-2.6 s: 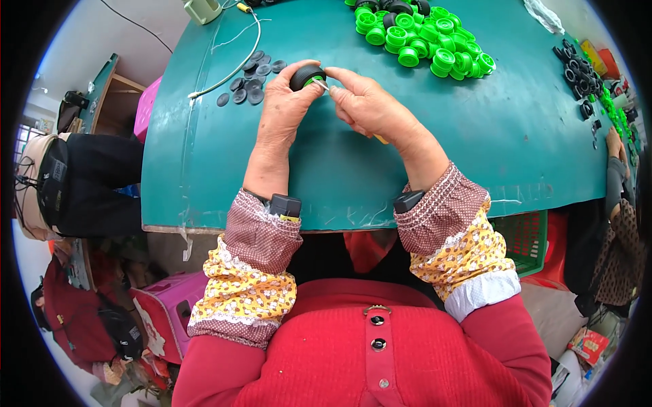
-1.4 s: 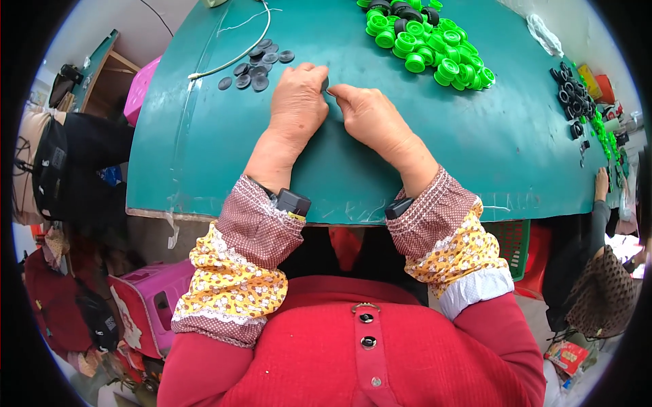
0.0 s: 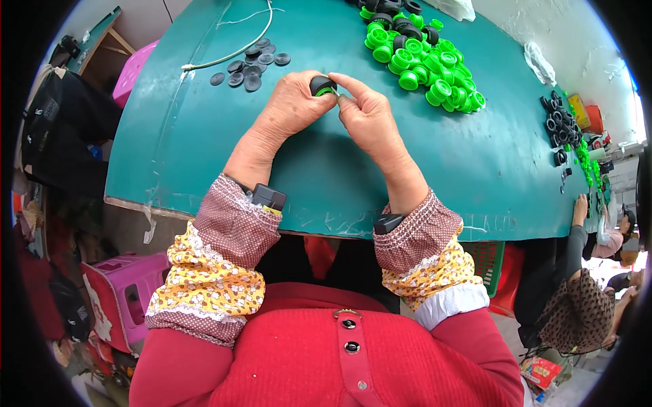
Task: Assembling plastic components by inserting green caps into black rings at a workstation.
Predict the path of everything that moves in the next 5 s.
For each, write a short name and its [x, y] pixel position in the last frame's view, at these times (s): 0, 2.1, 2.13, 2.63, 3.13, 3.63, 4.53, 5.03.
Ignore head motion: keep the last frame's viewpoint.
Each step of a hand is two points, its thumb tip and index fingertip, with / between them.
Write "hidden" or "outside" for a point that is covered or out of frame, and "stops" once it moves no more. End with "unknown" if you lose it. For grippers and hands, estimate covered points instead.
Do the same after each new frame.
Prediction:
black toy wheel with green hub: [323, 86] [329, 83] [328, 83] [329, 80] [329, 86] [325, 86] [304, 77] [330, 78]
yellow-handled screwdriver: [339, 97] [344, 92] [344, 93] [346, 89] [345, 92] [375, 118] [419, 162] [364, 52]
left hand: [329, 95]/[326, 86] [338, 91]/[336, 73] [337, 91]/[335, 74] [338, 89]/[335, 75] [336, 92]/[336, 73] [329, 92]/[330, 73] [304, 62]/[308, 65] [324, 72]/[331, 68]
right hand: [340, 98]/[331, 79] [345, 95]/[341, 79] [345, 95]/[341, 79] [346, 92]/[342, 80] [344, 94]/[340, 79] [345, 101]/[343, 75] [415, 169]/[427, 167] [361, 61]/[377, 56]

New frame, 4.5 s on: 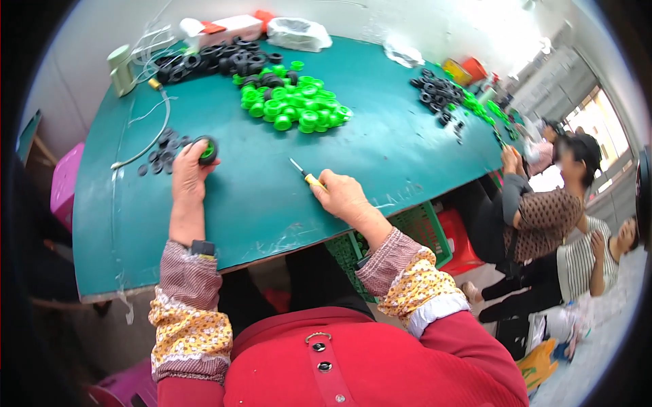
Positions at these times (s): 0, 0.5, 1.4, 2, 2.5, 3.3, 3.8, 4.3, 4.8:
black toy wheel with green hub: [205, 151] [223, 145] [234, 150] [236, 151] [237, 154] [231, 170] [231, 172] [239, 152] [237, 153]
yellow-handled screwdriver: [312, 180] [244, 114] [243, 119] stops
left hand: [201, 139]/[205, 140] [217, 141]/[222, 136] [230, 146]/[234, 154] [221, 143]/[232, 150] [223, 142]/[233, 148] [213, 134]/[230, 142] [210, 138]/[231, 145] [222, 139]/[239, 146] [244, 154]/[241, 143]
right hand: [312, 187]/[322, 182] [243, 122]/[254, 113] [236, 157]/[235, 144] [241, 148]/[238, 142] [228, 174]/[237, 139] [225, 192]/[222, 153] [224, 192]/[222, 158] [228, 174]/[236, 143] [246, 140]/[234, 149]

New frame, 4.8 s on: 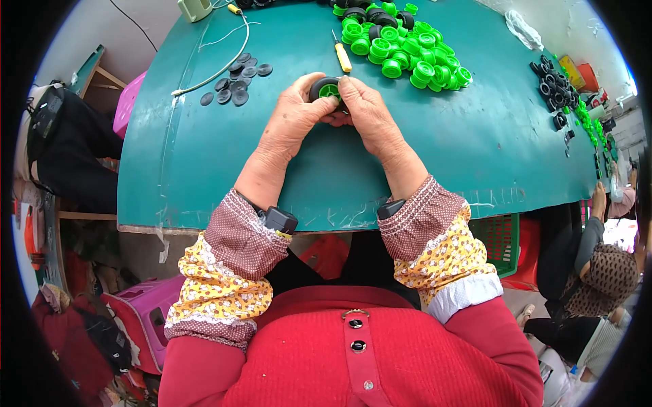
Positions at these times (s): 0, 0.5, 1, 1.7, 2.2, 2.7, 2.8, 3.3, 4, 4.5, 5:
black toy wheel with green hub: [328, 93] [323, 85] [330, 95] [323, 81] [327, 98] [329, 93] [326, 90] [334, 96] [317, 89] [320, 95] [355, 120]
left hand: [336, 96]/[334, 82] [326, 86]/[324, 74] [343, 96]/[336, 74] [330, 85]/[318, 76] [341, 98]/[343, 98] [342, 100]/[343, 90] [337, 93]/[337, 90] [347, 100]/[348, 101] [322, 85]/[328, 90] [326, 91]/[327, 97] [362, 116]/[369, 114]
right hand: [341, 79]/[325, 87] [342, 76]/[331, 85] [346, 75]/[330, 87] [350, 76]/[336, 81] [341, 75]/[320, 85] [348, 73]/[329, 78] [349, 71]/[329, 75] [351, 73]/[329, 84] [339, 80]/[323, 74] [311, 117]/[325, 79] [346, 146]/[358, 107]

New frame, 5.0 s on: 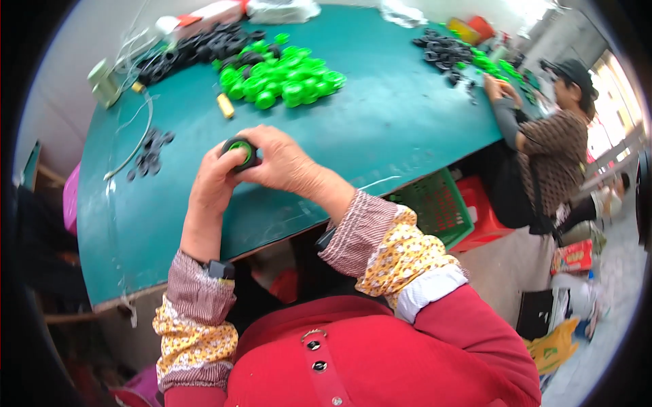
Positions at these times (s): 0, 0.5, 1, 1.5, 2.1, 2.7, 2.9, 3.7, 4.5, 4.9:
black toy wheel with green hub: [239, 154] [258, 195] [279, 169] [223, 119] [222, 131] [220, 143] [220, 144] [209, 180] [236, 217] [233, 212]
left hand: [241, 148]/[250, 144] [266, 176]/[271, 173] [266, 164]/[280, 157] [224, 122]/[234, 118] [226, 132]/[229, 134] [224, 138]/[212, 126] [220, 137]/[217, 127] [189, 157]/[203, 157] [225, 219]/[237, 213] [226, 210]/[237, 202]
right hand: [239, 177]/[239, 142] [263, 219]/[259, 173] [270, 196]/[274, 158] [222, 143]/[222, 107] [228, 111]/[220, 116] [222, 131]/[218, 131] [213, 160]/[210, 129] [211, 205]/[199, 158] [236, 238]/[224, 197] [232, 233]/[226, 201]

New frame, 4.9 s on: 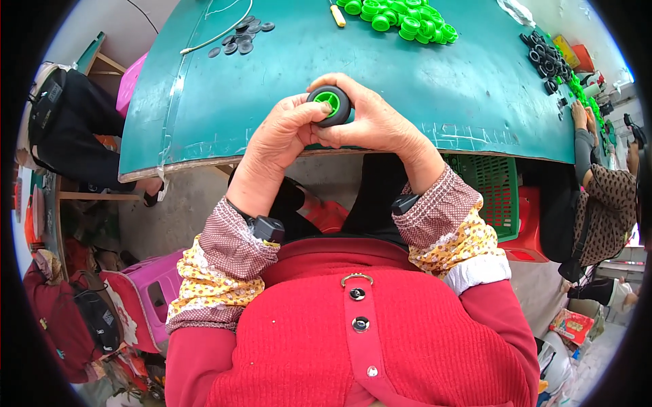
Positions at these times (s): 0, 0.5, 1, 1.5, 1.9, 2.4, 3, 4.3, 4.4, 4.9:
black toy wheel with green hub: [329, 105] [337, 93] [329, 92] [325, 98] [320, 100] [326, 100] [322, 95] [316, 89] stops
left hand: [324, 99]/[335, 98] [323, 95]/[335, 97] [325, 91]/[334, 91] [316, 94]/[327, 97] [323, 97]/[329, 94] [323, 99]/[327, 90] [304, 82]/[316, 81] [294, 77]/[299, 72] [308, 85]/[310, 74] [293, 83]/[293, 70]
right hand: [320, 125]/[324, 93] [323, 110]/[335, 77] [321, 111]/[337, 70] [317, 122]/[324, 76] [314, 119]/[324, 84] [313, 119]/[327, 78] [305, 113]/[324, 77] [293, 108]/[320, 75] [295, 104]/[323, 73] [295, 101]/[312, 76]

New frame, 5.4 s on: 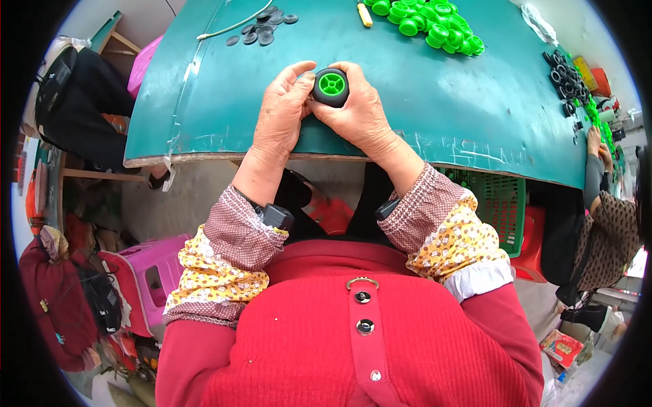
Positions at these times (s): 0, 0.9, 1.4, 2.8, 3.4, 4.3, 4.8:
left hand: [314, 75]/[318, 66] [342, 95]/[348, 88] [336, 87]/[345, 87] [330, 76]/[338, 78] [331, 81]/[338, 72] [329, 85]/[329, 71] [347, 97]/[344, 84]
right hand: [313, 103]/[334, 68] [328, 115]/[335, 77] [324, 105]/[337, 76] [319, 101]/[339, 67] [317, 107]/[337, 70] stops

